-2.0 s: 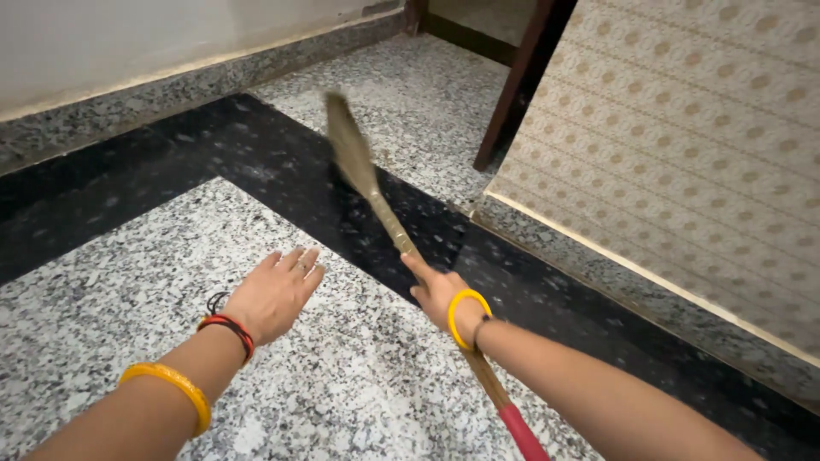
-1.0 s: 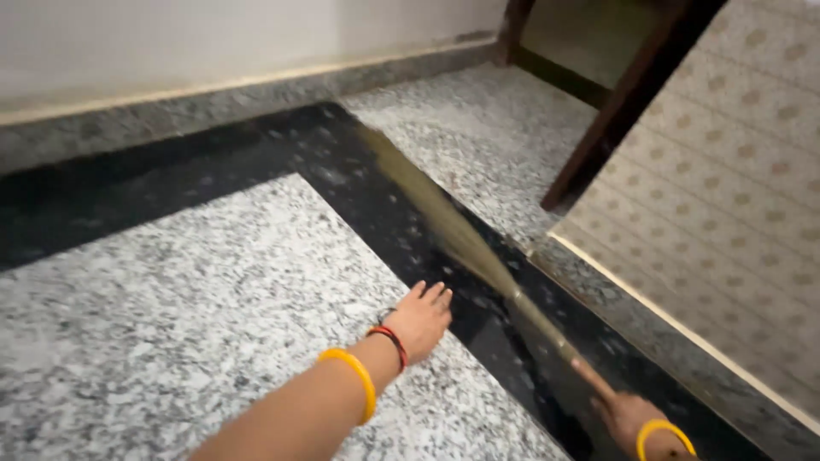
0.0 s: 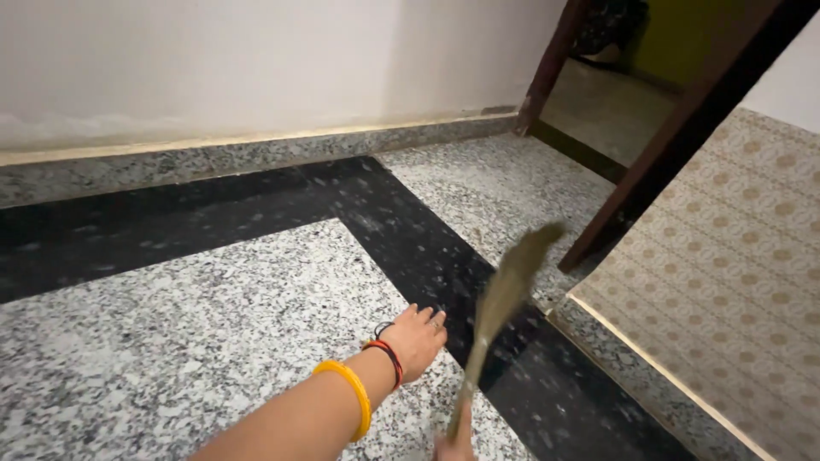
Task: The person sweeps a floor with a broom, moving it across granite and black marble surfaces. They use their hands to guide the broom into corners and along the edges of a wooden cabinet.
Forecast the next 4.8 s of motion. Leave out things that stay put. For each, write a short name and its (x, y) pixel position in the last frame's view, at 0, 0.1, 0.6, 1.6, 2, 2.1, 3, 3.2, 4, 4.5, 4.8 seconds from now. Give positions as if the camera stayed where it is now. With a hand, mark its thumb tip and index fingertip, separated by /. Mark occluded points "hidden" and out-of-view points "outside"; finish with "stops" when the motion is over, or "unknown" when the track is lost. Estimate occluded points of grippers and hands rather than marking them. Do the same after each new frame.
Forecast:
grass broom with pink-tipped handle: (482, 342) (469, 312) (465, 319) (418, 221) (469, 358) (455, 344) (465, 268) (427, 364) (444, 294) (241, 440) (301, 323)
left hand: (425, 351)/(442, 329) (418, 345)/(433, 323) (416, 340)/(437, 313) (426, 316)/(416, 312) (389, 404)/(394, 383) (385, 401)/(386, 387) (364, 336)/(386, 306) (406, 340)/(440, 309) (359, 357)/(383, 337) (351, 358)/(371, 345) (333, 352)/(348, 329)
right hand: (440, 415)/(466, 378) (439, 384)/(466, 353) (513, 412)/(519, 369) (411, 334)/(440, 296) (371, 407)/(395, 398) (403, 388)/(388, 369) (444, 379)/(458, 333) outside/(458, 451) (483, 409)/(469, 361) outside (356, 418)/(336, 379)

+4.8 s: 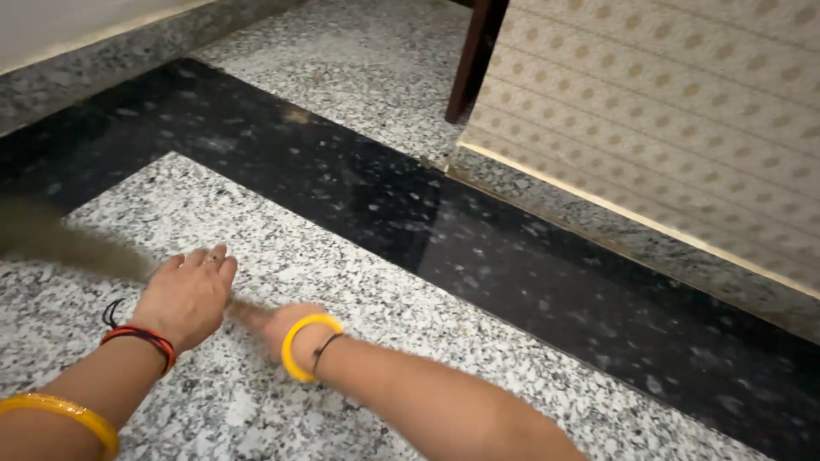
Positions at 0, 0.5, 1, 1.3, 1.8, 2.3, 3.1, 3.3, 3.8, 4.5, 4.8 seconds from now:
grass broom with pink-tipped handle: (167, 277) (312, 163) (365, 225) (405, 168) (281, 297) (355, 215) (152, 384) (189, 255) (244, 250) (195, 233) (318, 181)
left hand: (217, 291)/(226, 261) (246, 272)/(273, 224) (320, 270)/(356, 232) (329, 279)/(364, 240) (338, 278)/(355, 227) (277, 289)/(293, 266) (261, 278)/(291, 253) (249, 289)/(279, 252) (231, 281)/(265, 245) (227, 309)/(229, 304) (223, 295)/(230, 288)
right hand: (277, 339)/(241, 314) (371, 262)/(351, 214) (452, 300)/(424, 268) (455, 243)/(435, 211) (416, 341)/(367, 321) (436, 296)/(403, 261) (277, 395)/(210, 392) (296, 319)/(259, 294) (362, 331)/(332, 299) (288, 301)/(278, 281) (358, 266)/(346, 227)

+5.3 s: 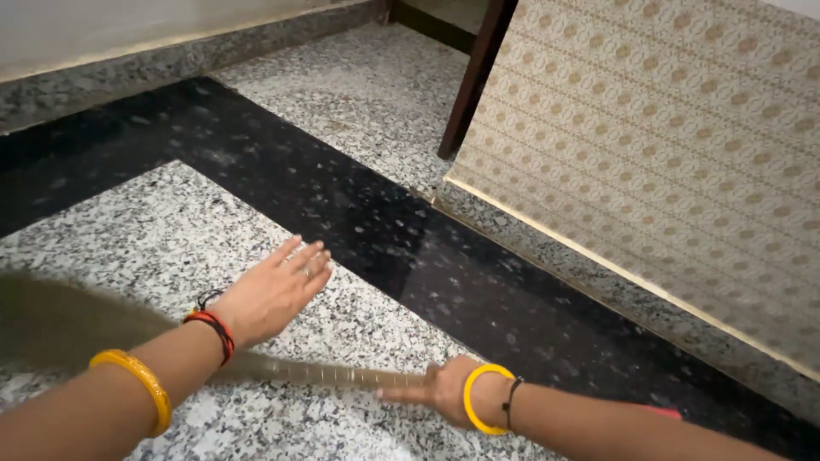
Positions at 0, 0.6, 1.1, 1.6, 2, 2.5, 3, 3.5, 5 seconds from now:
grass broom with pink-tipped handle: (256, 368) (405, 235) (258, 337) (362, 265) (298, 227) (208, 354) (307, 193) (182, 375) (277, 324)
left hand: (294, 289)/(324, 259) (267, 307)/(285, 286) (297, 290)/(342, 265) (259, 313)/(291, 289) (284, 273)/(328, 244) (266, 310)/(285, 274) (233, 290)/(256, 256) (247, 318)/(272, 286) (292, 311)/(306, 287)
right hand: (446, 395)/(379, 392) (483, 320)/(451, 286) (420, 374)/(369, 368) (466, 342)/(426, 310) (396, 309)/(374, 285) (332, 357)/(270, 363) (359, 274)/(334, 239) (373, 392)/(301, 392) (471, 385)/(396, 372)

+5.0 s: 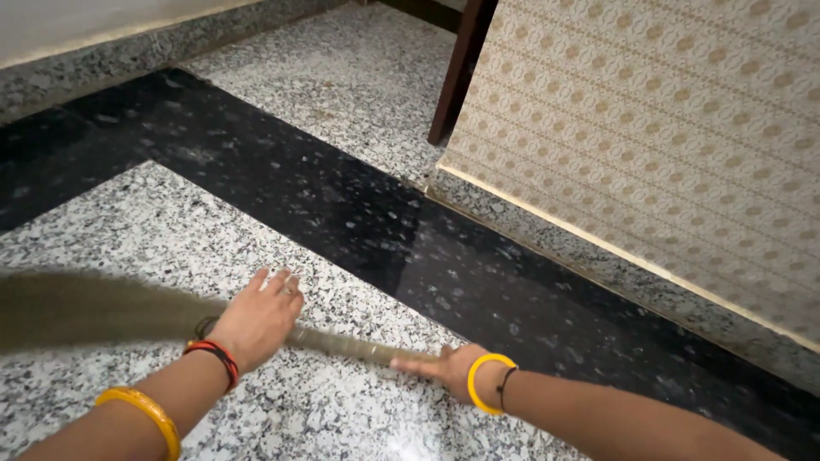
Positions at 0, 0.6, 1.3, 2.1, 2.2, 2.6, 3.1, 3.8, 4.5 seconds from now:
grass broom with pink-tipped handle: (269, 332) (294, 227) (182, 260) (232, 369) (253, 358) (344, 219) (331, 254) (313, 198) (188, 147)
left hand: (284, 318)/(298, 291) (255, 297)/(296, 254) (219, 305)/(236, 275) (270, 308)/(292, 278) (285, 311)/(304, 285) (278, 318)/(286, 298) (245, 310)/(253, 286) (252, 311)/(258, 293) (250, 219)/(244, 243)
right hand: (471, 381)/(395, 372) (388, 311)/(360, 282) (303, 306)/(254, 297) (410, 369)/(348, 373) (421, 365)/(360, 368) (434, 300)/(395, 265) (416, 327)/(388, 289) (401, 313)/(382, 258) (210, 328)/(232, 272)

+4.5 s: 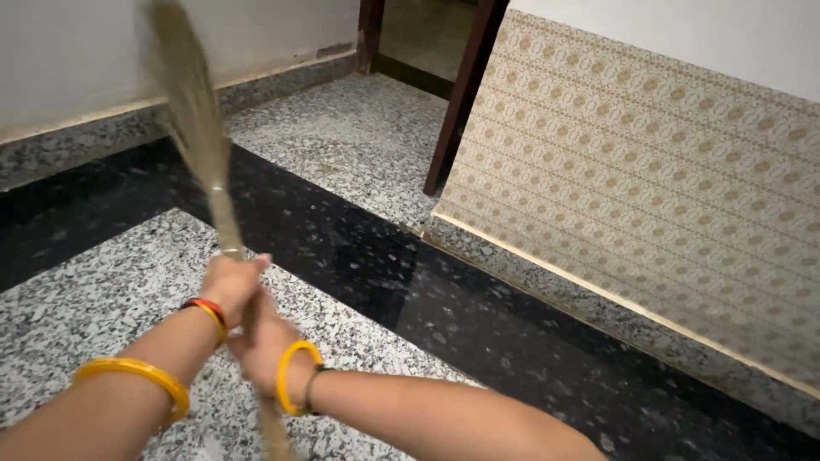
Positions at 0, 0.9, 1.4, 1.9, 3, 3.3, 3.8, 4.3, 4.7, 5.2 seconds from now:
grass broom with pink-tipped handle: (218, 192) (197, 278) (401, 370) (499, 436) (218, 208) (273, 167) (328, 266) (283, 270) (359, 226) (365, 266)
left hand: (262, 254)/(254, 276) (74, 345)/(43, 343) (295, 374)/(282, 352) (449, 442)/(429, 428) (197, 264)/(186, 294) (245, 218)/(272, 253) (345, 276)/(326, 255) (334, 284)/(345, 264) (390, 257)/(389, 242) (380, 263)/(379, 257)
right hand: (222, 345)/(244, 298) (256, 302)/(204, 270) (431, 387)/(411, 360) (507, 431)/(508, 422) (237, 279)/(267, 246) (258, 227)/(275, 244) (379, 335)/(366, 304) (336, 320)/(304, 306) (377, 280)/(371, 273) (444, 323)/(406, 300)

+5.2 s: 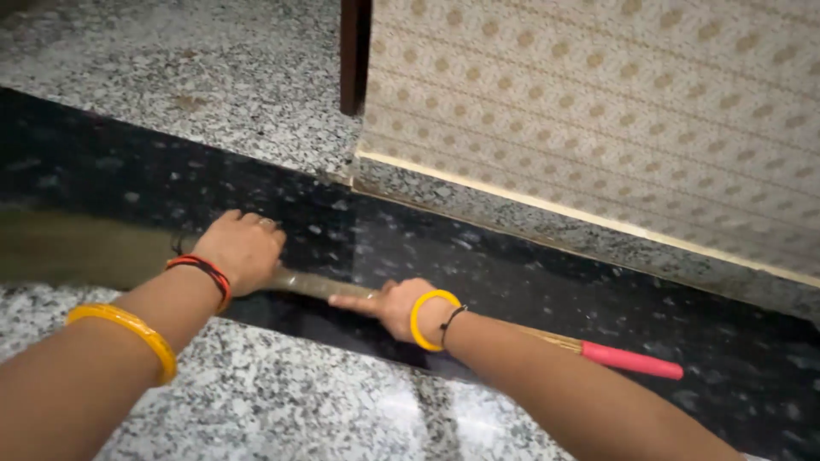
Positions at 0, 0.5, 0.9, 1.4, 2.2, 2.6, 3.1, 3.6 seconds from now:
grass broom with pink-tipped handle: (250, 273) (219, 186) (139, 319) (227, 137) (139, 140) (232, 161) (226, 210) (299, 171)
left hand: (274, 259)/(271, 246) (192, 184)/(181, 179) (223, 195)/(220, 190) (93, 229)/(77, 205) (184, 159)/(204, 131) (233, 168)/(247, 162) (228, 151)/(244, 145) (180, 141)/(201, 130)
right hand: (385, 316)/(326, 302) (296, 265)/(267, 227) (283, 310)/(209, 318) (262, 182)/(244, 156) (167, 202)/(156, 183) (289, 218)/(256, 188) (304, 249)/(263, 228) (348, 223)/(320, 189)

